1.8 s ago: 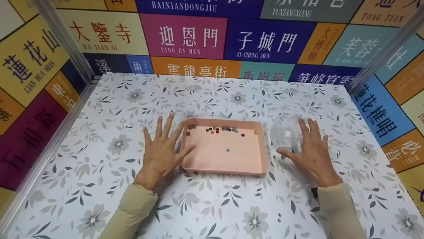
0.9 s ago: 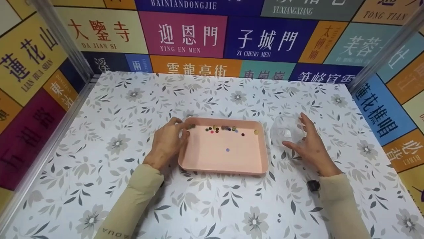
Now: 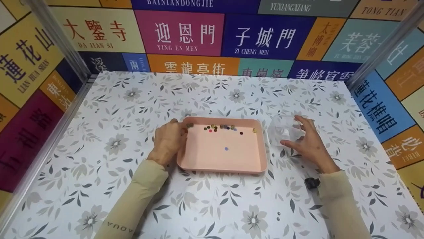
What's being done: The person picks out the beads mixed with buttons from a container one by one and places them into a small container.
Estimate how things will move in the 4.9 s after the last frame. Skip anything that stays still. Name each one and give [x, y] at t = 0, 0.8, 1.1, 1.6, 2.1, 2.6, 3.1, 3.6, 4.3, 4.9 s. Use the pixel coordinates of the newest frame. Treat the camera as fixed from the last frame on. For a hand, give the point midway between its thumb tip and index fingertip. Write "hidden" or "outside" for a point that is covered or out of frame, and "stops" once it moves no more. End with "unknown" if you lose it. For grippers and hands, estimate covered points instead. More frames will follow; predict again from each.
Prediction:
left hand: [190, 129] [190, 131] [191, 128] [196, 120] [202, 119] [206, 119] [212, 117] [217, 116] [225, 117] [231, 115]

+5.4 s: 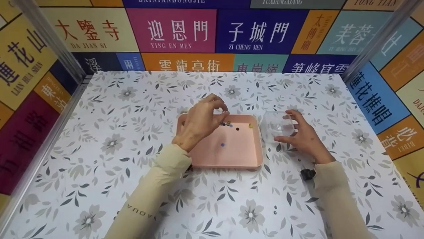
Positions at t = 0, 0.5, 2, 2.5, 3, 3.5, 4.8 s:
left hand: [231, 110] [238, 110] [254, 112] [264, 116] [268, 118] [272, 121] [258, 119]

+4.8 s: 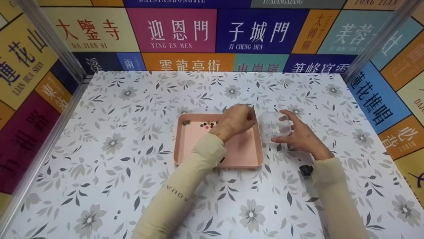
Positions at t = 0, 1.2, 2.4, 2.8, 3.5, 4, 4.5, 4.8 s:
left hand: [258, 119] [254, 122] [256, 125] [255, 125] [255, 122] [263, 115] [270, 116] [271, 118]

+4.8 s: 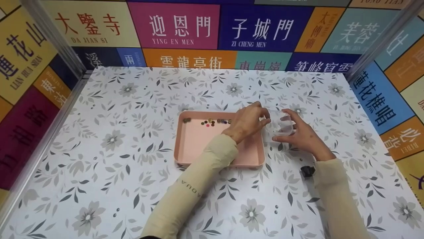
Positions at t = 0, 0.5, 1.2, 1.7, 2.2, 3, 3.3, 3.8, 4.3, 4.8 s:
left hand: [273, 117] [272, 117] [253, 107] [240, 111] [237, 111] [233, 114] [234, 115] [241, 113] [256, 112] [261, 113]

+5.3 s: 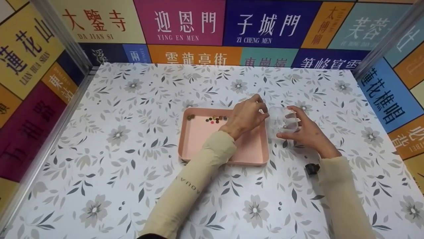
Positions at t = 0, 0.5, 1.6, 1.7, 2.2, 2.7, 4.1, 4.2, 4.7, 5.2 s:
left hand: [271, 112] [275, 111] [266, 110] [262, 109] [250, 108] [241, 104] [225, 110] [226, 110] [234, 110] [254, 108]

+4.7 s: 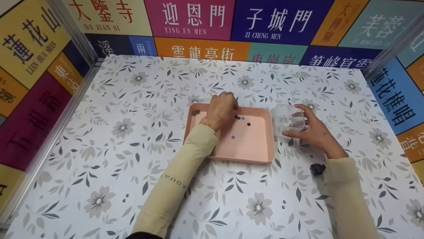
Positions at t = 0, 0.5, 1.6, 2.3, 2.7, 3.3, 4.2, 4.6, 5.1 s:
left hand: [240, 106] [261, 105] [282, 113] [256, 105] [244, 105] [232, 101] [256, 107] [271, 107] [280, 111]

